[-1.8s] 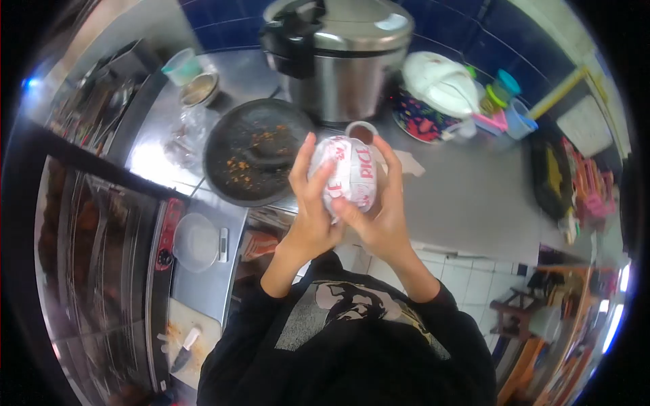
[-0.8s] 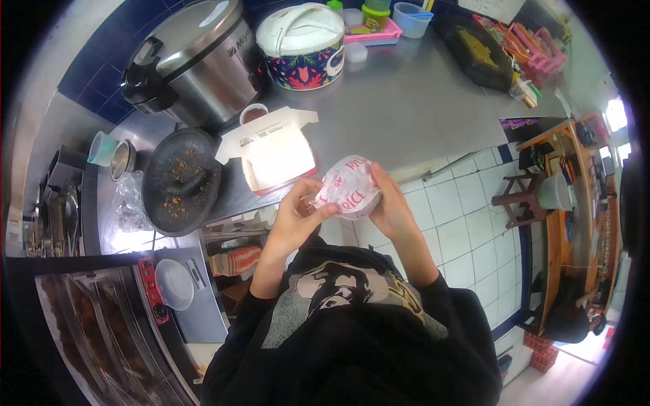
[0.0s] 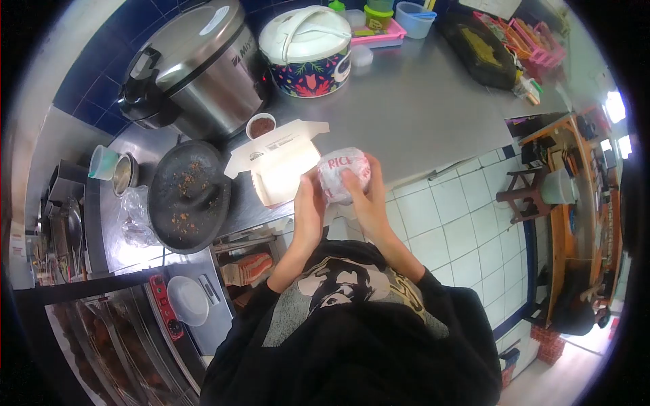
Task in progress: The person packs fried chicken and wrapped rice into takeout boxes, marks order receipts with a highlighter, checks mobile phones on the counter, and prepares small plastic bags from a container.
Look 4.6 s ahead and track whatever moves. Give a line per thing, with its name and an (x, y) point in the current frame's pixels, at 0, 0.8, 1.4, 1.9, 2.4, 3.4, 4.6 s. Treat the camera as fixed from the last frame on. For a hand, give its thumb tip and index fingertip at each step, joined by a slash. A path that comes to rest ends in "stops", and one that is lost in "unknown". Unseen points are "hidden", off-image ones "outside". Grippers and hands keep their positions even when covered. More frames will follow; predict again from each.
paper-wrapped rice ball: (343, 174) (269, 174) (439, 130) (488, 108) (502, 96) stops
white and red takeout box: (283, 165) (293, 168) (427, 121) (491, 99) (504, 91) (509, 93) (509, 93)
small brown condiment packet: hidden hidden hidden hidden hidden (555, 42) (501, 32)
left hand: (316, 177)/(323, 166) (258, 186)/(261, 186) (392, 137)/(385, 138) (478, 103)/(471, 104) (494, 90)/(486, 93) (561, 116)/(558, 117) (528, 100)/(528, 97)
right hand: (347, 172)/(356, 155) (265, 175)/(283, 166) (431, 143)/(438, 125) (523, 165)/(522, 160) (562, 137)/(559, 136) (554, 40)/(554, 40) (502, 32)/(502, 32)

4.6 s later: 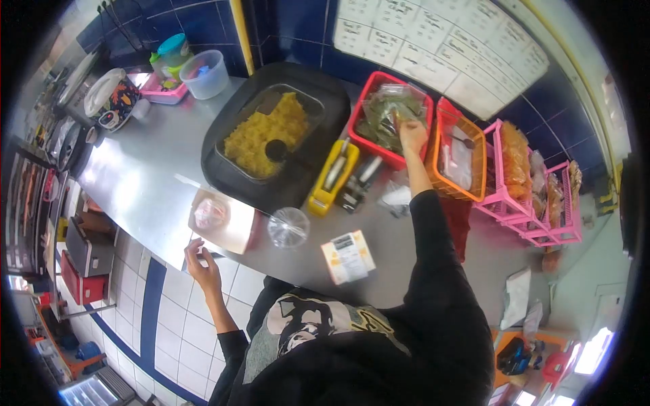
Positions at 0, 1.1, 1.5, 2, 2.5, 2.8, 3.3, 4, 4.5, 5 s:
paper-wrapped rice ball: (210, 213) (210, 213) (173, 215) (156, 190) (112, 271) hidden hidden hidden hidden hidden
white and red takeout box: (222, 218) (219, 215) (227, 209) (167, 187) (124, 161) stops
small green sauce packet: (394, 128) (174, 192) (179, 195) hidden hidden hidden hidden hidden hidden hidden
left hand: (204, 249)/(202, 243) (190, 216)/(188, 206) (188, 210)/(192, 208) (140, 184)/(136, 181) (244, 279)/(242, 267) outside outside outside outside outside
right hand: (405, 121)/(409, 123) (182, 205)/(181, 200) (179, 224)/(175, 214) (309, 324)/(309, 329) outside outside outside outside outside outside

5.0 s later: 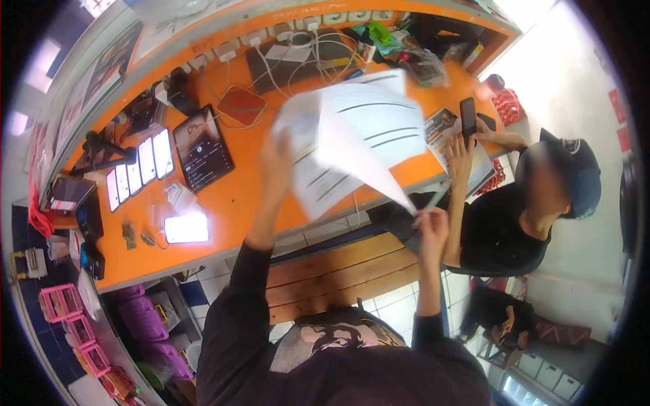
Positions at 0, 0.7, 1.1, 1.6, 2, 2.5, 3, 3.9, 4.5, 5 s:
printed paper sheets: (350, 142) (368, 92) stops
pen: (434, 201) (376, 97) (319, 152) hidden hidden hidden hidden hidden hidden hidden
clear bucket of green sauce: (233, 373) (233, 373) (233, 373) (213, 359) (204, 354) (182, 345) (176, 341) (182, 324) (170, 324) (175, 322)
left hand: (288, 132)/(287, 129) (289, 206)/(285, 192) (230, 363)/(229, 368) (223, 382)/(227, 383) (217, 376)/(214, 375) (194, 362)/(197, 365) (192, 356)/(192, 352) (192, 350)/(196, 346) (177, 343)/(177, 351) (186, 340)/(191, 351)
right hand: (422, 213)/(425, 210) (373, 99)/(380, 96) (276, 209)/(277, 193) (216, 274)/(204, 255) (225, 266)/(209, 244) (225, 271)/(208, 251) (227, 268)/(207, 251) (234, 265)/(217, 246) (242, 250)/(224, 245) (221, 251)/(202, 242)

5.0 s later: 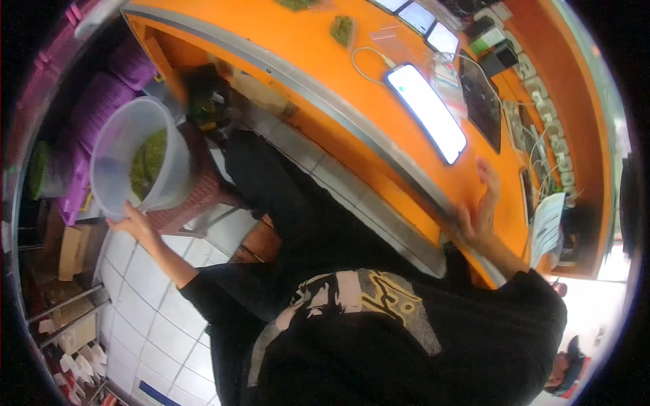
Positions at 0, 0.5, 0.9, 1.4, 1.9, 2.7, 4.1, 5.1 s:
clear bucket of green sauce: (139, 159) (139, 159) (140, 162) (143, 167) (142, 167) (159, 178) stops
brown plastic stool: (195, 193) (194, 186) (191, 188) (197, 193) (197, 193) (216, 199) (222, 200) (228, 205)
lit smartphone with charging cable: (426, 112) (426, 112) (426, 112) (438, 110) (521, 215) (528, 190) stops
pack of small zip bags: (448, 86) (448, 86) (448, 86) (448, 86) (448, 86) (462, 156) (424, 97) (424, 97)
left hand: (123, 202)/(110, 221) (162, 231)/(170, 219) (163, 212)/(176, 201) (177, 211)/(188, 206) (176, 211)/(190, 206) (201, 218)/(209, 206) (219, 217)/(220, 219) (222, 211)/(228, 210)
right hand: (455, 202)/(481, 169) (479, 156)/(518, 137) (469, 131)/(498, 107) (430, 118)/(446, 61) (522, 238)/(526, 192) (469, 140)/(482, 134) (445, 50)/(453, 25) outside

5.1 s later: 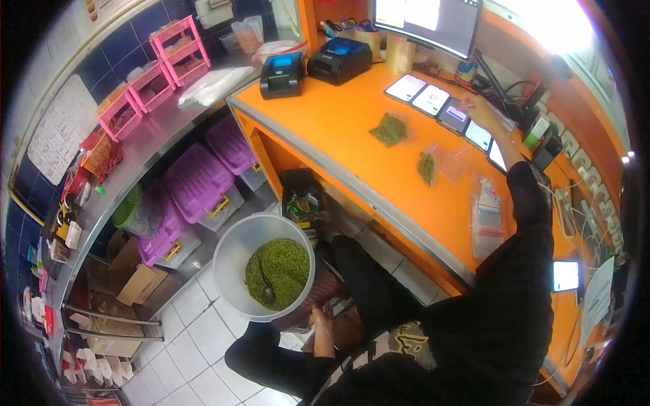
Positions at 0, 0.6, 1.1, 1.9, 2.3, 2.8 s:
small clear zip bag: (452, 165) (452, 165) (445, 153) (373, 323) (351, 327) (360, 296)
left hand: (311, 302)/(316, 301) (325, 301)/(328, 296) (343, 291)/(342, 288) (357, 334)/(359, 312) (340, 330)/(342, 327) (352, 294)/(348, 291)
right hand: (467, 106)/(464, 105) (464, 116)/(460, 110) (448, 163)/(440, 142) (376, 315)/(374, 308) (360, 319)/(347, 312) (357, 295)/(359, 285)

